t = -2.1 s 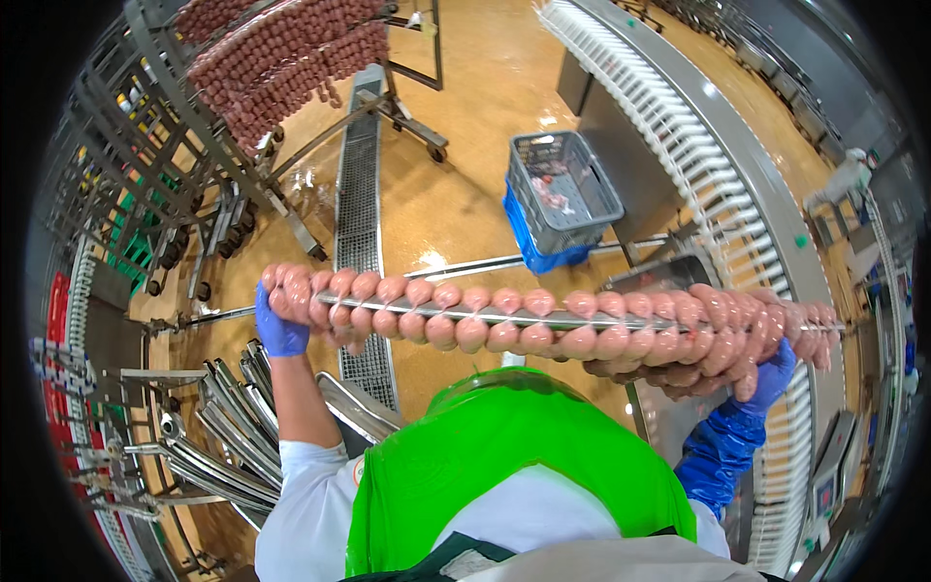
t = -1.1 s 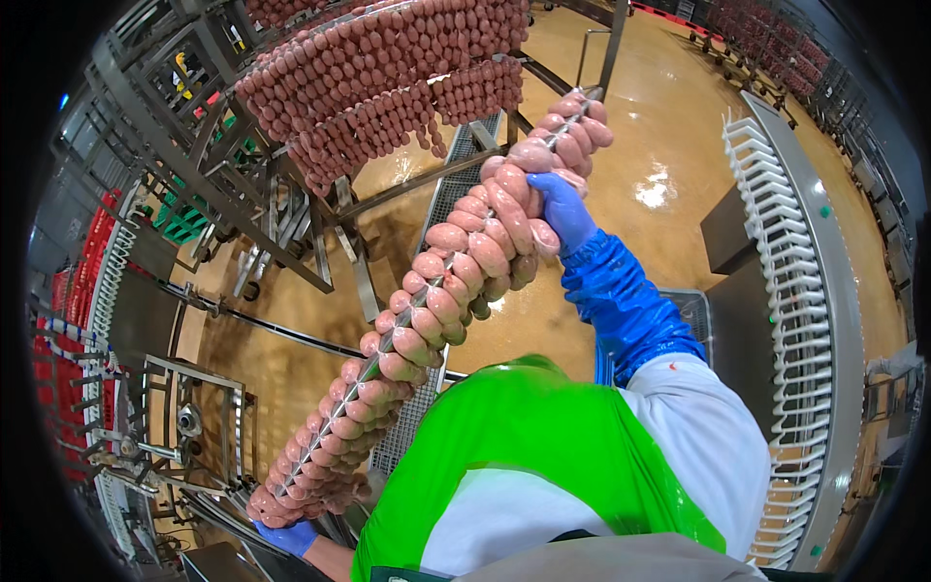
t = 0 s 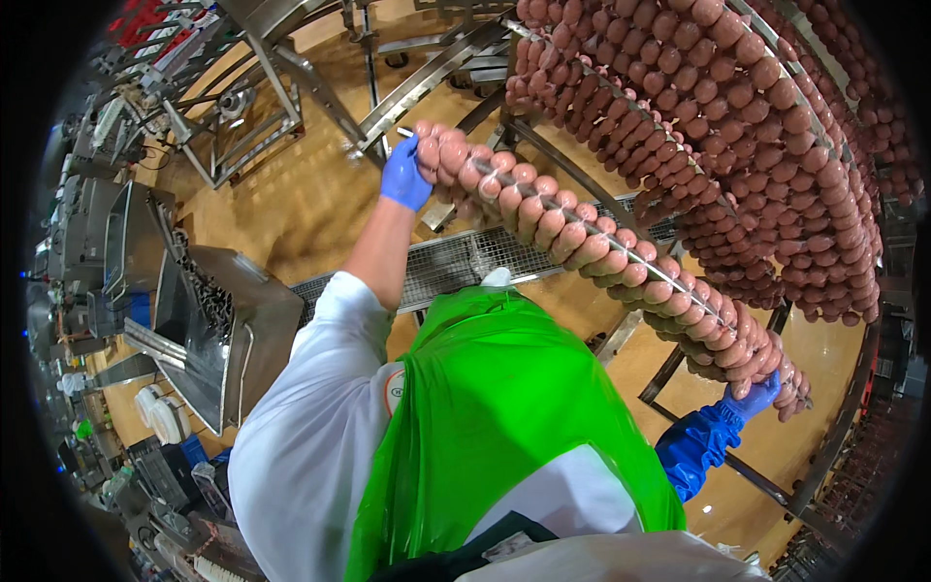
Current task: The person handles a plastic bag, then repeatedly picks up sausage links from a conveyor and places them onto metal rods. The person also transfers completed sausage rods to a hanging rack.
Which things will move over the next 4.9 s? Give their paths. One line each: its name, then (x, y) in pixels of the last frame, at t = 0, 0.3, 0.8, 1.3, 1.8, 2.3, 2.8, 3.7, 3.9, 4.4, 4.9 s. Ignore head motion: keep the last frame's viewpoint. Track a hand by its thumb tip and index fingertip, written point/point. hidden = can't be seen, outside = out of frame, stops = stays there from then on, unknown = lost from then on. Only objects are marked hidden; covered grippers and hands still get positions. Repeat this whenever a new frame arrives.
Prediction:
metal rod loaded with sausage links: (611, 247) (627, 204) (644, 262) (670, 242) (627, 251) (664, 255) (633, 236) (653, 252) stops
left hand: (414, 138)/(432, 131) (457, 86)/(473, 80) (438, 70)/(458, 69) (434, 58)/(448, 62) (436, 62)/(449, 71) (533, 141)/(539, 109) (571, 191)/(602, 164) (701, 316)/(719, 308) (675, 344)/(694, 336) (671, 330)/(677, 327) (700, 351)/(690, 355)
right hand: (766, 351)/(767, 340) (784, 360)/(779, 328) (743, 358)/(745, 339) (779, 330)/(771, 329) (714, 329)/(709, 317) (714, 344)/(739, 350) (732, 356)/(750, 337) (679, 350)/(690, 336) (691, 326)/(707, 319) (682, 320)/(689, 311) (669, 374)/(676, 356)

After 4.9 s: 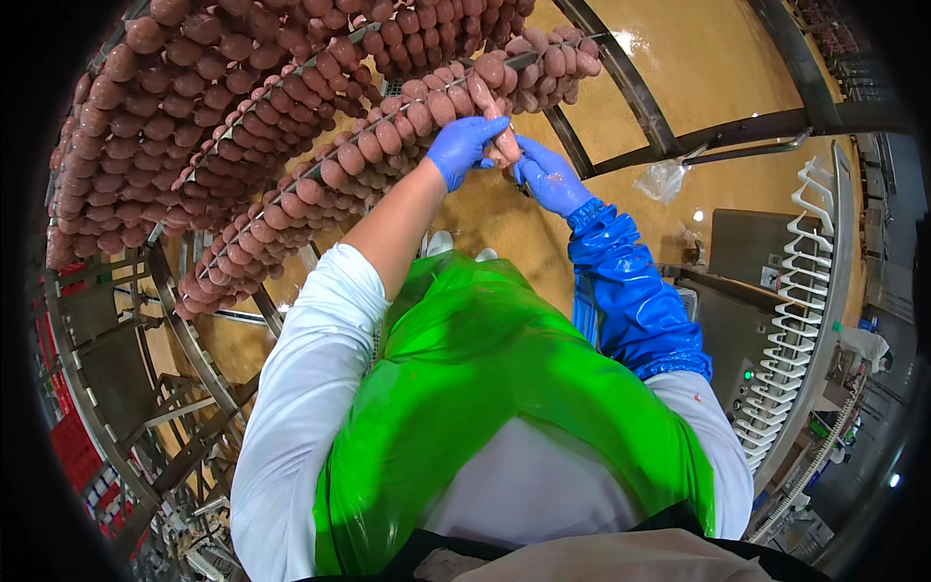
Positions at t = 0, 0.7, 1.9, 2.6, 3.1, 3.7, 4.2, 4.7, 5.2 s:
wheeled steel sausage hanging rack: (269, 87) (269, 87) (269, 87) (269, 87) (269, 87) (269, 87) (269, 87) (269, 87) (245, 80)
left hand: (505, 118)/(510, 128) (487, 103)/(502, 102) (563, 68)/(544, 42) (562, 62)/(560, 38) (231, 408)/(214, 407) (239, 335)/(232, 323) (232, 289)/(233, 283) (259, 377)/(244, 366) (159, 451)/(151, 498)
right hand: (521, 163)/(507, 143) (529, 168)/(522, 167) (605, 199)/(609, 181) (728, 182)/(731, 164) (724, 99)/(722, 86) (742, 93)/(713, 80) (757, 108)/(726, 97) (740, 94)/(715, 92) (717, 68)/(690, 70)

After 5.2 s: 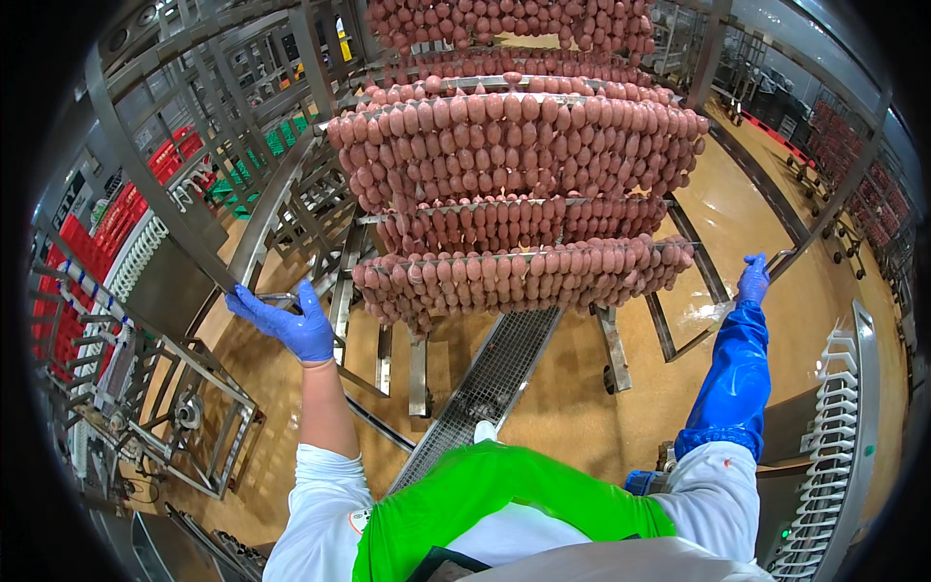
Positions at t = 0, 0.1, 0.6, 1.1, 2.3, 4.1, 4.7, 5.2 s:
left hand: (300, 282)/(238, 286) (300, 283)/(243, 284) (286, 264)/(258, 247) (297, 267)/(281, 258) (284, 247)/(271, 235) (279, 200)/(255, 187) (300, 182)/(287, 168) (308, 170)/(303, 156)
right hand: (760, 254)/(746, 260) (763, 256)/(750, 261) (762, 270)/(749, 278) (750, 260)/(738, 271) (768, 288)/(757, 297) (741, 326)/(731, 332) (745, 330)/(727, 337) (730, 348)/(714, 356)

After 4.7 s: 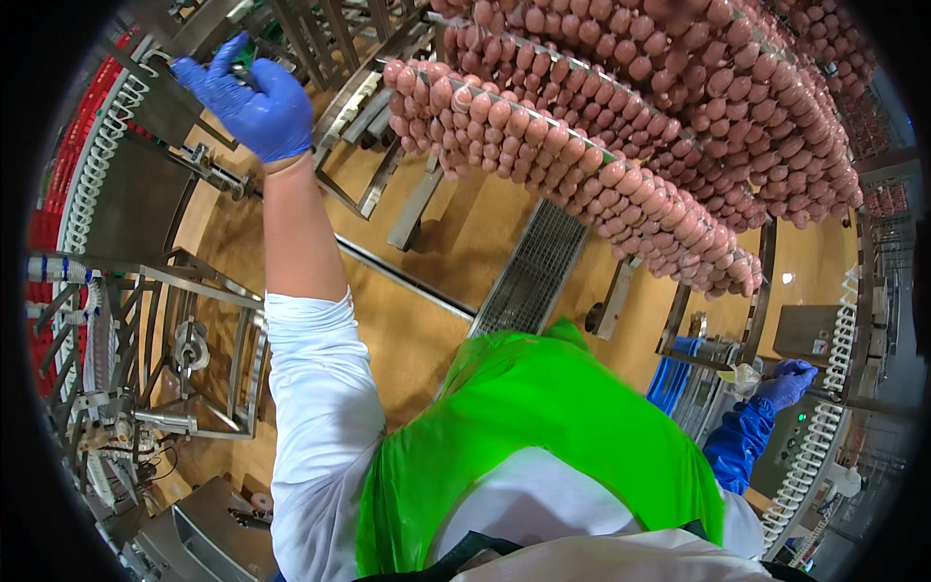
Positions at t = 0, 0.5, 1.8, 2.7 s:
wheeled steel sausage hanging rack: (640, 80) (687, 70) (635, 128) (672, 157)
left hand: (259, 60)/(229, 40) (275, 30)/(263, 8) outside outside
right hand: (814, 368)/(800, 366) (798, 378)/(784, 379) (791, 374)/(775, 371) (782, 370)/(767, 370)

